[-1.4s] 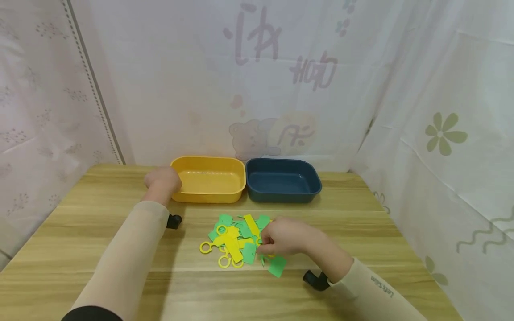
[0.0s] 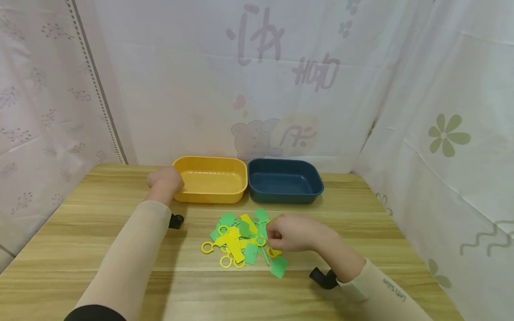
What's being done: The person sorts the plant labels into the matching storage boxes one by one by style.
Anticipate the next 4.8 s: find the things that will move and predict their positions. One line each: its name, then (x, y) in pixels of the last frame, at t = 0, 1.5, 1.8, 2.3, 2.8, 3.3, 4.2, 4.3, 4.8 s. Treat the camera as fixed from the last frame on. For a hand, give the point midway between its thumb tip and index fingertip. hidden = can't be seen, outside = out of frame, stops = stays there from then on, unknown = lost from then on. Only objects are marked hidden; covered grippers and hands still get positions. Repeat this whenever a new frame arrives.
green plant label: (244, 229) (277, 185) stops
right hand: (283, 243) (304, 176) (302, 176) (286, 182) (276, 194) (273, 211) (272, 228) stops

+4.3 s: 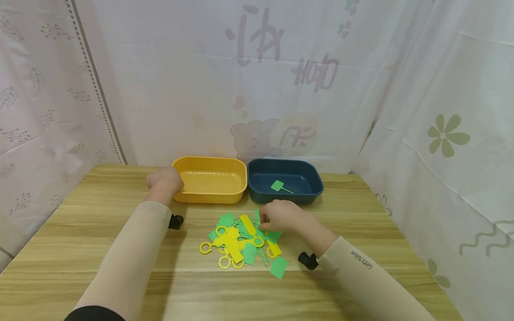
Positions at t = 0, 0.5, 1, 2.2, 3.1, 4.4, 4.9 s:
green plant label: (274, 236) (274, 237) (274, 237) (284, 191) (277, 191) stops
right hand: (271, 228) (271, 228) (272, 229) (285, 181) (296, 168) (256, 221) (256, 235)

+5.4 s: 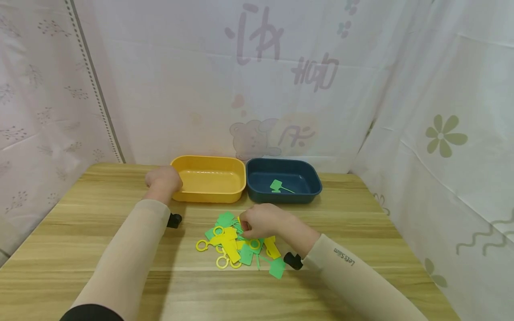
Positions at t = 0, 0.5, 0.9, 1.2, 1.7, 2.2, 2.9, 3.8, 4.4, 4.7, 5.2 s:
green plant label: (226, 218) (224, 220) (225, 220) (224, 218) (231, 198) (256, 174) (268, 181) stops
right hand: (254, 234) (253, 234) (253, 234) (254, 230) (262, 213) (281, 192) (295, 182) (266, 189) (247, 218) (248, 232) (249, 234)

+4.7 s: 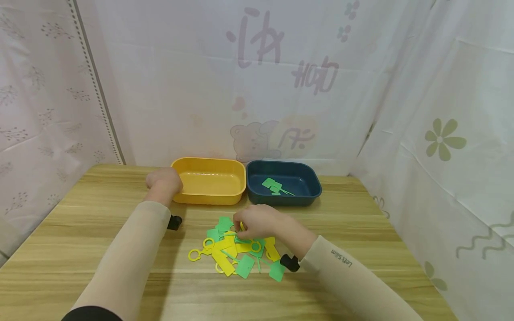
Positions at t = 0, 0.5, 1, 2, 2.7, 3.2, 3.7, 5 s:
green plant label: (226, 223) (226, 223) (225, 222) (227, 213) (251, 177) (276, 169) (283, 185) (283, 185)
right hand: (248, 234) (249, 235) (251, 230) (264, 213) (281, 188) (304, 179) (293, 179) (244, 223)

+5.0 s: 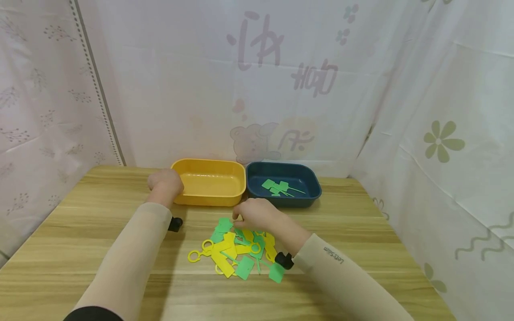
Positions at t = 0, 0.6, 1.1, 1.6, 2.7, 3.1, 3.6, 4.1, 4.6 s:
green plant label: (259, 241) (259, 241) (259, 241) (249, 231) (270, 183) (285, 194) stops
left hand: (183, 186) (183, 186) (183, 185) (183, 185) (182, 181) (183, 185) (182, 178) (183, 172) (183, 172)
right hand: (243, 224) (244, 229) (245, 227) (252, 215) (282, 171) (292, 171) (290, 174) (266, 197) (256, 219)

